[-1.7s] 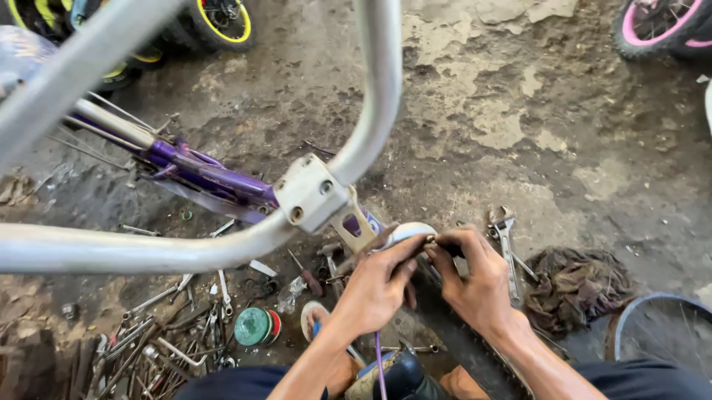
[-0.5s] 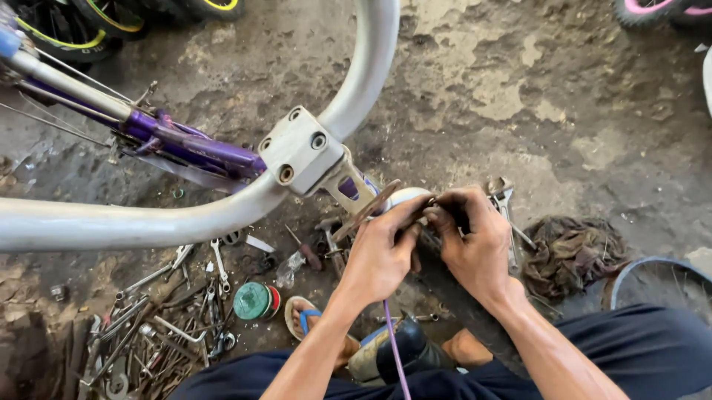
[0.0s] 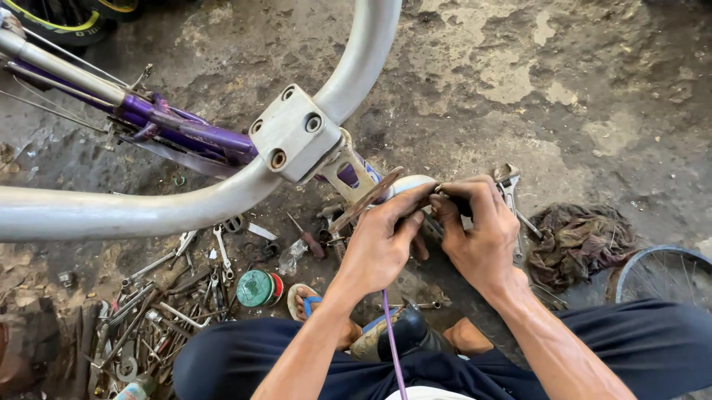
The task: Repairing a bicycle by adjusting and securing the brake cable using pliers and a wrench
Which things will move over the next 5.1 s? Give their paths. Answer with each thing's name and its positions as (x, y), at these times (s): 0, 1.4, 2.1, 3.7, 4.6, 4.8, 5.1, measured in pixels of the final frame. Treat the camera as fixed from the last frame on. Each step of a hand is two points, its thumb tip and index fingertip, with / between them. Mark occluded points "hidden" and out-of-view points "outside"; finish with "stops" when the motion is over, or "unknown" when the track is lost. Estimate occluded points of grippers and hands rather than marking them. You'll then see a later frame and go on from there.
purple children's bicycle: (362, 178) (362, 180) (356, 177) (370, 175) (358, 176) (344, 179) (355, 179)
right hand: (431, 195)/(443, 189) (453, 193)/(453, 190) (483, 218)/(485, 222) (558, 338)/(573, 341) (452, 197)/(448, 184) (501, 169)/(497, 158) (495, 235)/(497, 237)

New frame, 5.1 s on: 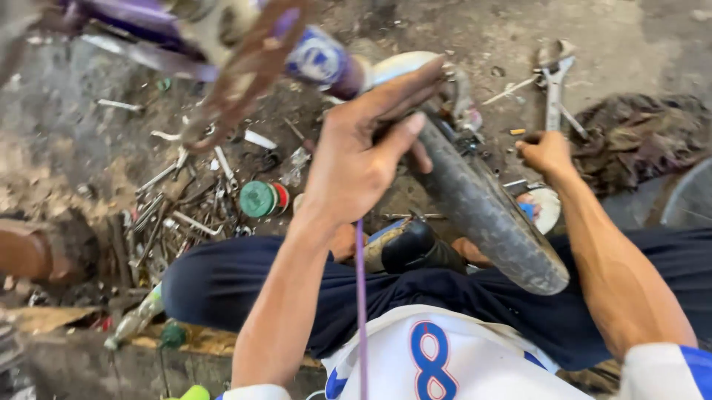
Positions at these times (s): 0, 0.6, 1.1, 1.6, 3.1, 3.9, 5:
purple children's bicycle: (315, 60) (335, 29) (346, 35) (337, 49) (324, 46) (332, 46) (333, 55)
red-handled pliers: hidden hidden hidden (373, 243) (541, 23) (555, 13) (566, 45)
left hand: (422, 125)/(440, 63) (416, 109)/(436, 45) (424, 111)/(448, 39) (416, 118)/(438, 51) (407, 110)/(427, 55) (408, 113)/(433, 48) (402, 123)/(431, 49)
right hand: (522, 139)/(524, 141) (357, 233)/(349, 216) (348, 162)/(347, 158) (396, 247)/(378, 236) (569, 43)/outside outside (604, 59)/(579, 5)

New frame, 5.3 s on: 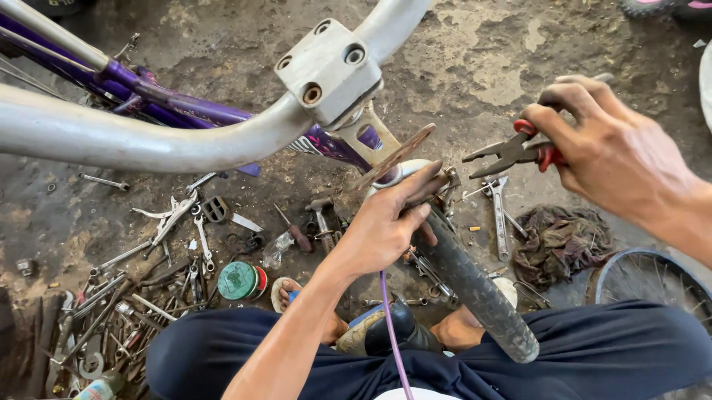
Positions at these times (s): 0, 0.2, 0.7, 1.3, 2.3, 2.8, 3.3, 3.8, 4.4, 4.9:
red-handled pliers: (527, 148) (518, 141) (512, 135) (510, 137) (512, 140) (512, 141) (515, 143) (530, 138) (506, 215) (568, 235)
left hand: (421, 215)/(442, 164) (421, 214)/(440, 164) (418, 216)/(439, 169) (418, 214)/(438, 167) (421, 212)/(439, 171) (421, 214)/(441, 169) (422, 215)/(441, 167) (421, 216)/(436, 161) (423, 217)/(440, 175) (427, 231)/(442, 191)
right hand: (569, 155)/(533, 109) (555, 140)/(521, 103) (530, 133)/(518, 96) (518, 124)/(517, 96) (523, 120)/(524, 100) (515, 117)/(524, 98) (530, 105)/(531, 99) (544, 109)/(554, 98) (506, 242)/(503, 232) (525, 226)/(545, 210)

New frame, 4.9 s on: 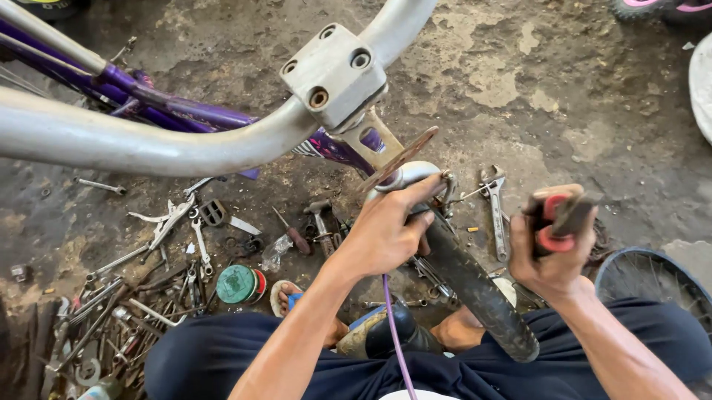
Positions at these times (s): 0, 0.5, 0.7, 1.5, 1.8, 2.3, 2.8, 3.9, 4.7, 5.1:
red-handled pliers: (558, 222) (617, 231) (513, 179) (522, 225) (480, 226) (475, 216) (470, 216) (497, 206) (484, 216) (481, 212)
left hand: (423, 220)/(437, 181) (424, 216)/(442, 178) (426, 218)/(449, 182) (430, 224)/(450, 175) (426, 208)/(446, 187) (423, 210)/(444, 193) (423, 210)/(440, 198) (435, 197)/(454, 193) (426, 252)/(448, 237) (440, 258)/(452, 238)
right hand: (517, 214)/(537, 198) (542, 193)/(588, 184) (512, 185)/(529, 163) (522, 239)/(484, 228) (485, 258)/(454, 239) (476, 245)/(459, 232) (469, 247)/(451, 233) (485, 210)/(463, 207) (486, 242)/(444, 225) (480, 236)/(442, 219)

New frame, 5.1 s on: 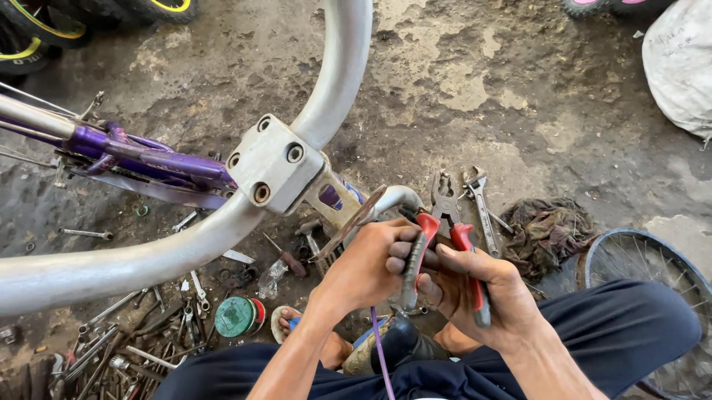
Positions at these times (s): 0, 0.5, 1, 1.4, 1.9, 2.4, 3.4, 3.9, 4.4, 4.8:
purple children's bicycle: (345, 198) (342, 200) (342, 195) (345, 196) (342, 198) (345, 193) (335, 212) (350, 165) (361, 174) (348, 170)
red-handled pliers: (445, 226) (443, 225) (439, 218) (440, 222) (441, 225) (452, 229) (472, 166) (455, 112) (477, 114) (474, 125)
left hand: (415, 274)/(423, 252) (401, 273)/(418, 253) (407, 240)/(416, 238) (410, 261)/(421, 248) (405, 265)/(419, 259) (408, 252)/(429, 219) (323, 230)/(270, 187) (340, 133)/(319, 114) (362, 130)/(323, 92) (370, 102)/(312, 69)
right hand: (447, 250)/(410, 236) (447, 238)/(416, 232) (442, 228)/(399, 217) (439, 240)/(401, 226) (440, 238)/(409, 230) (453, 244)/(420, 237) (427, 187)/(450, 167) (421, 141)/(438, 125) (496, 125)/(501, 112) (500, 154)/(508, 116)

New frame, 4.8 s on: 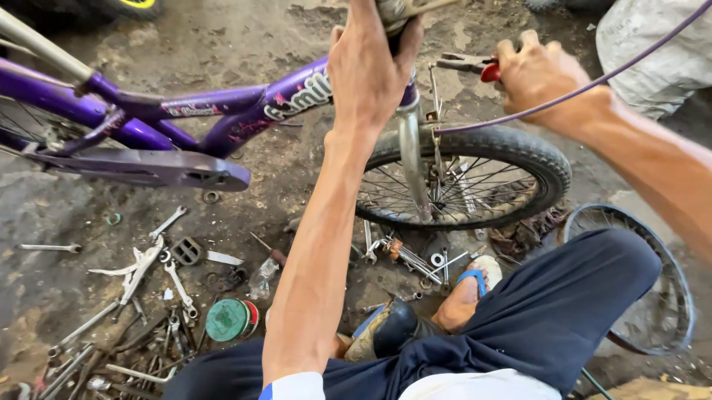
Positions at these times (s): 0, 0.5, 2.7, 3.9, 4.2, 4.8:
purple children's bicycle: (395, 89) (345, 78) (346, 55) (329, 74) (327, 59) (330, 76)
red-handled pliers: (486, 69) (503, 48) hidden hidden (501, 21) (465, 58)
left hand: (420, 18)/outside (415, 28)/(402, 32) (364, 142)/(351, 138) (393, 69)/(371, 61) (406, 40)/(378, 27) (425, 9)/outside
right hand: (510, 91)/(514, 58) (514, 72)/(510, 50) unknown

